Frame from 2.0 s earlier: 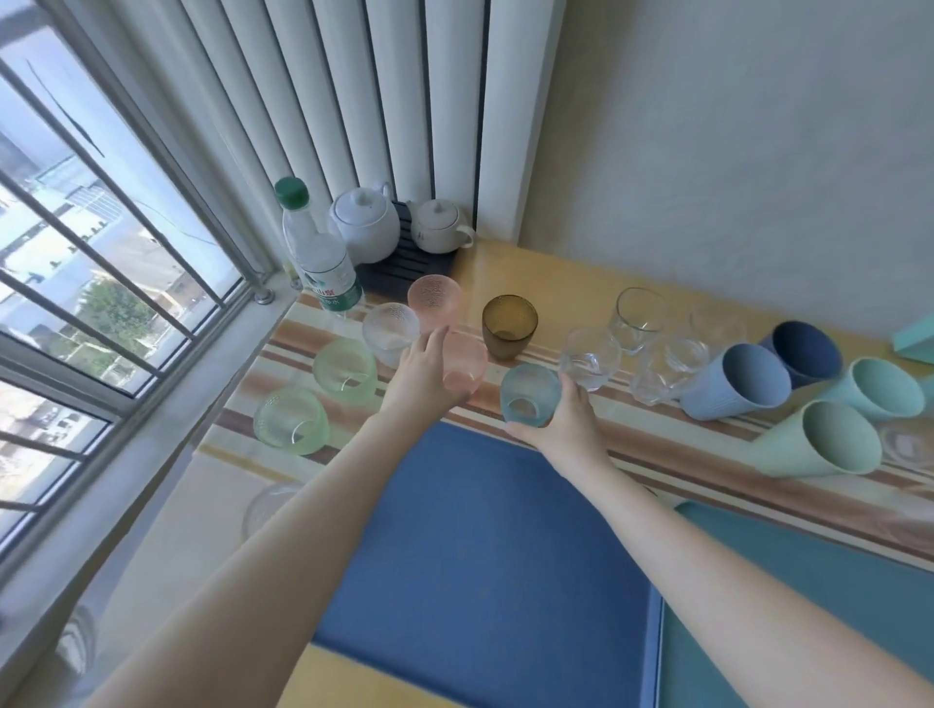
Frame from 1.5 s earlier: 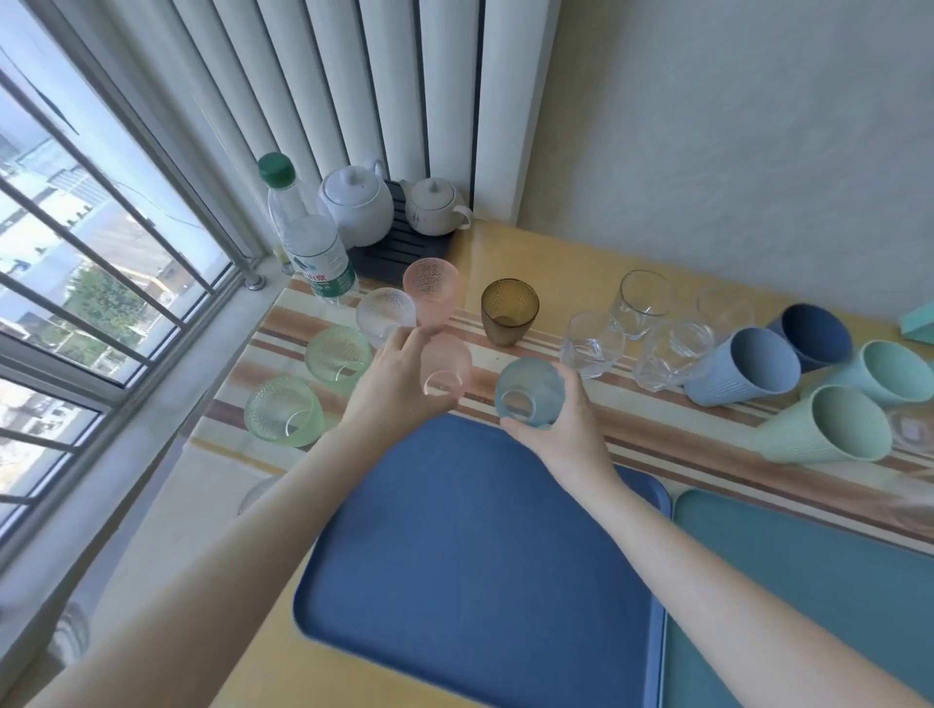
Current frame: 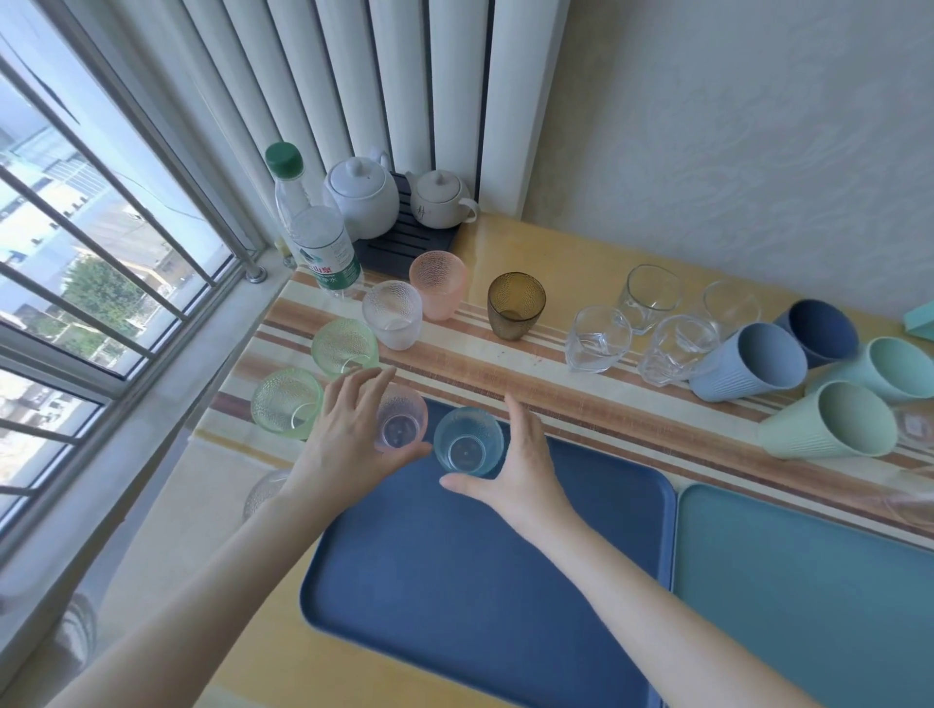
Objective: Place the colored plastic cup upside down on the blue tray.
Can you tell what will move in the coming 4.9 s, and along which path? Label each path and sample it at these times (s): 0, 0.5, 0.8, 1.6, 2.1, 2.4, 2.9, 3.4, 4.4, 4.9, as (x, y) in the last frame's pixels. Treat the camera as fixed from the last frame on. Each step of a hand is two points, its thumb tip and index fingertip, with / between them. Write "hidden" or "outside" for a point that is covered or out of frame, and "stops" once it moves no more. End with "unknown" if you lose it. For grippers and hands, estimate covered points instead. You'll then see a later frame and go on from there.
green translucent plastic cup: (346, 349) (346, 349) (346, 346) (440, 531) (561, 469) (563, 465) (572, 468) (565, 470) stops
brown plastic cup: (515, 304) (515, 304) (509, 304) (580, 504) (652, 513) (646, 505) stops
left hand: (428, 447)/(392, 370) (373, 371)/(337, 305) (365, 372)/(334, 311) (444, 581)/(451, 475) (543, 501)/(564, 426) (555, 492)/(566, 419) (571, 499)/(576, 414) (554, 509)/(562, 432) (461, 484)/(474, 400) (398, 482)/(411, 373)
right hand: (441, 476)/(505, 388) (493, 328)/(550, 264) (495, 326)/(533, 277) (544, 540)/(596, 473) (618, 542)/(666, 483) (612, 536)/(659, 479) (604, 530)/(660, 470) (615, 533)/(660, 468) (539, 500)/(568, 425) (615, 542)/(652, 449)

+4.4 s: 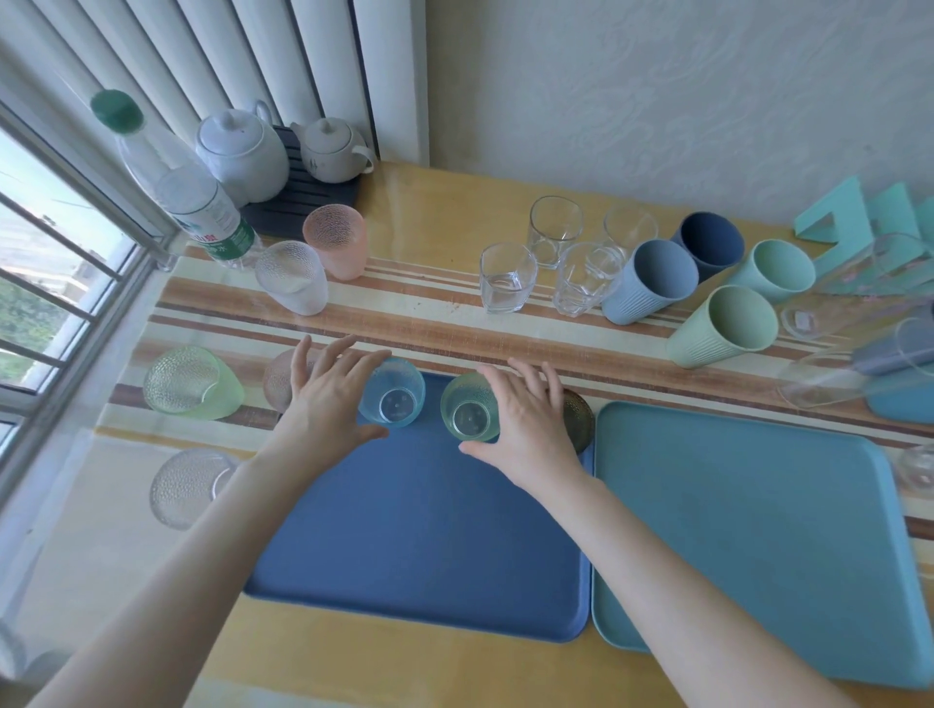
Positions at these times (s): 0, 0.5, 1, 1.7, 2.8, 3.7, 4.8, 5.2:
green translucent plastic cup: (193, 384) (193, 384) (193, 384) (193, 384) (310, 471) (304, 468) (293, 471) (293, 471)
frosted clear plastic cup: (292, 277) (292, 277) (292, 277) (292, 277) (391, 502) (376, 482) (367, 481) (367, 481)
left hand: (383, 437)/(384, 352) (319, 444)/(313, 333) (314, 435)/(303, 330) (217, 412)/(176, 328) (315, 524)/(307, 430) (292, 525)/(285, 428) (245, 564)/(204, 415) (231, 532)/(208, 432)
right hand: (458, 439)/(479, 363) (533, 465)/(560, 374) (531, 466)/(576, 363) (318, 324)/(306, 232) (364, 540)/(391, 449) (351, 517)/(392, 436) (347, 407)/(393, 333) (315, 270)/(358, 196)

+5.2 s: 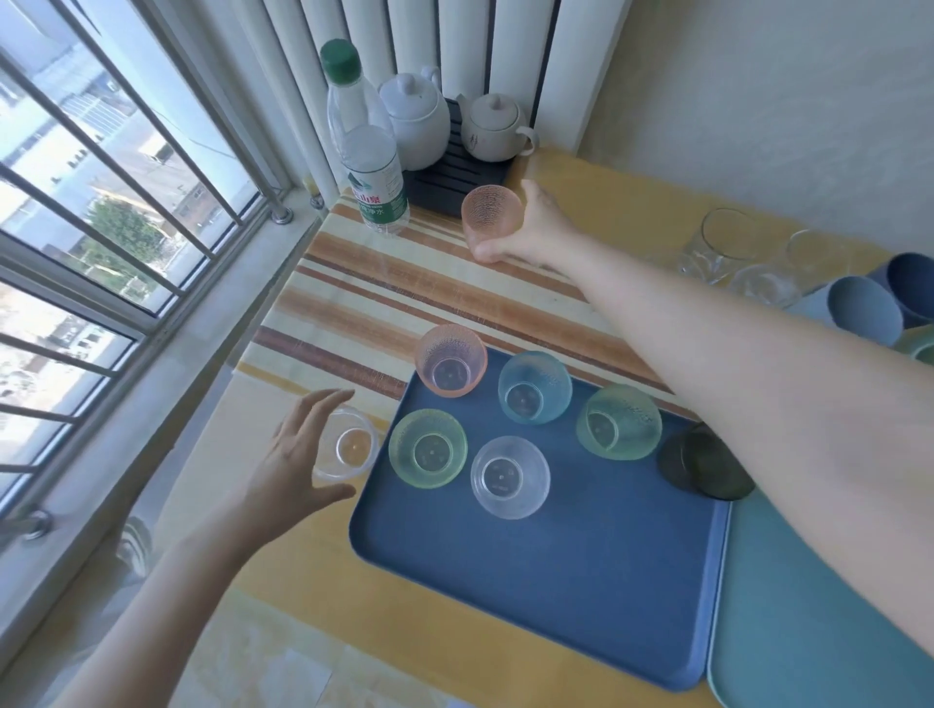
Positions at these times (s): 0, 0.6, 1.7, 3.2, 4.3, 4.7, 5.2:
frosted clear plastic cup: (344, 444) (309, 427) (624, 525) (600, 514) stops
pink plastic cup: (492, 219) (552, 253) (740, 582) (766, 589) stops
left hand: (356, 493)/(353, 391) (338, 476)/(317, 366) (611, 553)/(634, 466) (592, 584)/(594, 462) (511, 545)/(504, 439) (522, 463)/(491, 414) (424, 468)/(403, 407)
right hand: (474, 249)/(526, 179) (529, 295)/(565, 209) (675, 599)/(738, 535) (648, 597)/(746, 521) (576, 550)/(656, 484) (682, 485)/(725, 408) (731, 505)/(787, 446)

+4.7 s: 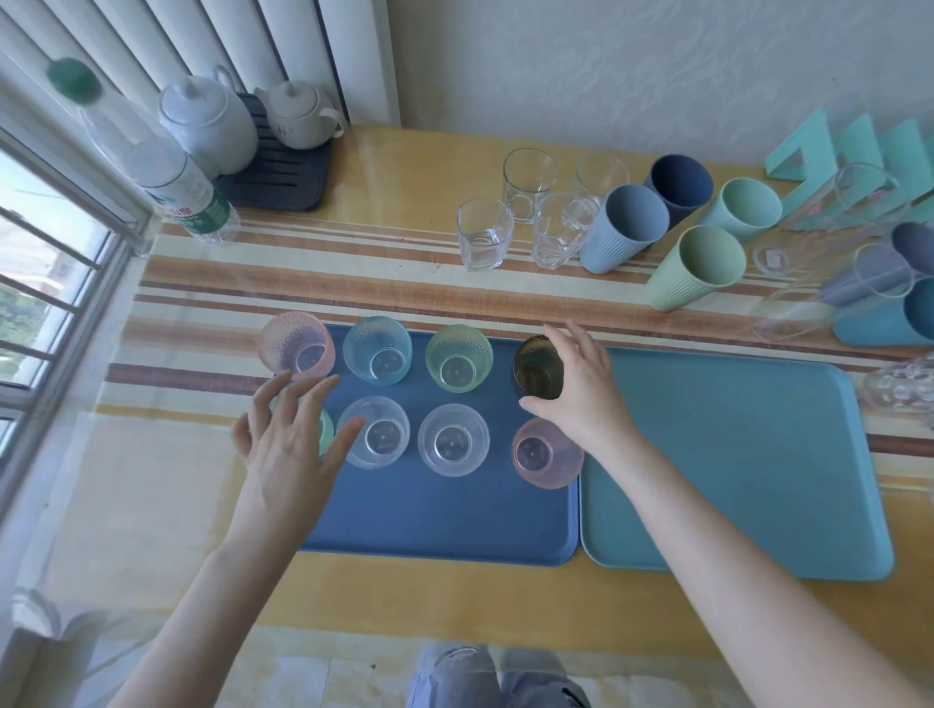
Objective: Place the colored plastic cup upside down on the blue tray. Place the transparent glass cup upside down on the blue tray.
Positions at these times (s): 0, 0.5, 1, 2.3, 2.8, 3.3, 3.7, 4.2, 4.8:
green translucent plastic cup: (318, 432) (318, 432) (286, 427) (265, 424) stops
square clear glass: (485, 234) (485, 234) (485, 234) (485, 234) (485, 234) (485, 234) (485, 234) (488, 229) (232, 423)
faceted clear glass: (563, 229) (563, 229) (563, 229) (563, 229) (563, 229) (563, 229) (563, 229) (551, 229) (482, 435)
left hand: (360, 416)/(333, 382) (273, 446)/(246, 398) (313, 473)/(274, 390) (311, 484)/(261, 389) (405, 476)/(367, 402) (398, 415)/(354, 352) (490, 265)/(460, 177) (492, 254)/(477, 194) (273, 515)/(218, 368)
right hand: (523, 397)/(543, 322) (544, 400)/(582, 339) (520, 478)/(550, 409) (478, 505)/(521, 414) (440, 483)/(473, 410) (461, 408)/(513, 344) (538, 253)/(584, 176) (540, 249)/(568, 196) (444, 497)/(474, 361)

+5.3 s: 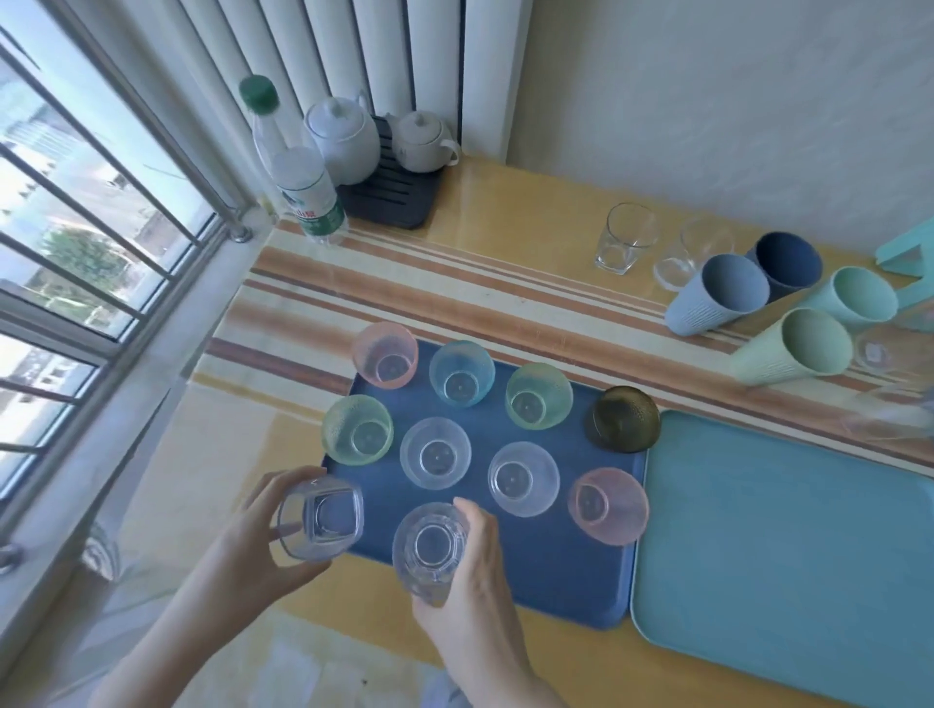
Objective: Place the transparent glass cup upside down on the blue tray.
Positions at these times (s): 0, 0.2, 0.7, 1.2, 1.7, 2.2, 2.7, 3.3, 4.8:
faceted clear glass: (432, 549) (418, 544) (407, 537) stops
left hand: (332, 568)/(332, 473) (328, 557)/(335, 471) (320, 558)/(325, 463) (345, 546)/(322, 472) (346, 544)/(318, 469) (349, 543)/(321, 469) (339, 489)/(316, 418) (519, 414)/(521, 348) (629, 263)/(638, 195)
right hand: (416, 594)/(445, 502) (406, 581)/(434, 495) (368, 587)/(433, 499) (377, 577)/(426, 505) (382, 579)/(428, 508) (380, 580)/(430, 505) (437, 602)/(492, 511) (487, 535)/(544, 448) (667, 256)/(712, 236)

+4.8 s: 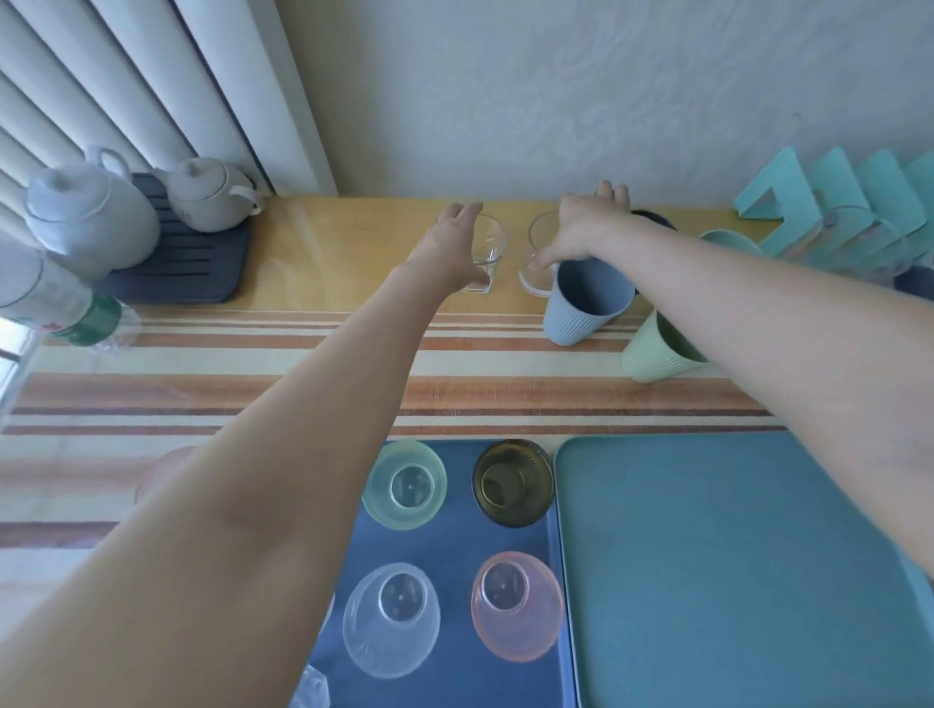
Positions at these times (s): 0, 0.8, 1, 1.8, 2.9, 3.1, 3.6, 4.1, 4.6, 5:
frosted clear plastic cup: (391, 619) (391, 619) (391, 619) (391, 619) (391, 619) (391, 619) (391, 619) (412, 628) (407, 663) (407, 663)
small thick-bottomed clear glass: (483, 251) (380, 394) outside outside outside outside outside stops
smooth round clear glass: (546, 253) (615, 352) outside outside outside outside outside stops
left hand: (486, 282)/(475, 202) (435, 453)/(376, 309) outside/(336, 648) outside outside/(381, 696) outside/(377, 689) outside/(377, 695) (438, 640)/(389, 548) (446, 632)/(391, 547) outside/(380, 702)
right hand: (522, 265)/(566, 229) (571, 402)/(634, 265) outside/(682, 590) outside/(543, 685) outside/(549, 680) outside/(550, 682) outside/(590, 622) (480, 643)/(533, 541) (522, 650)/(565, 567) outside/(556, 678)

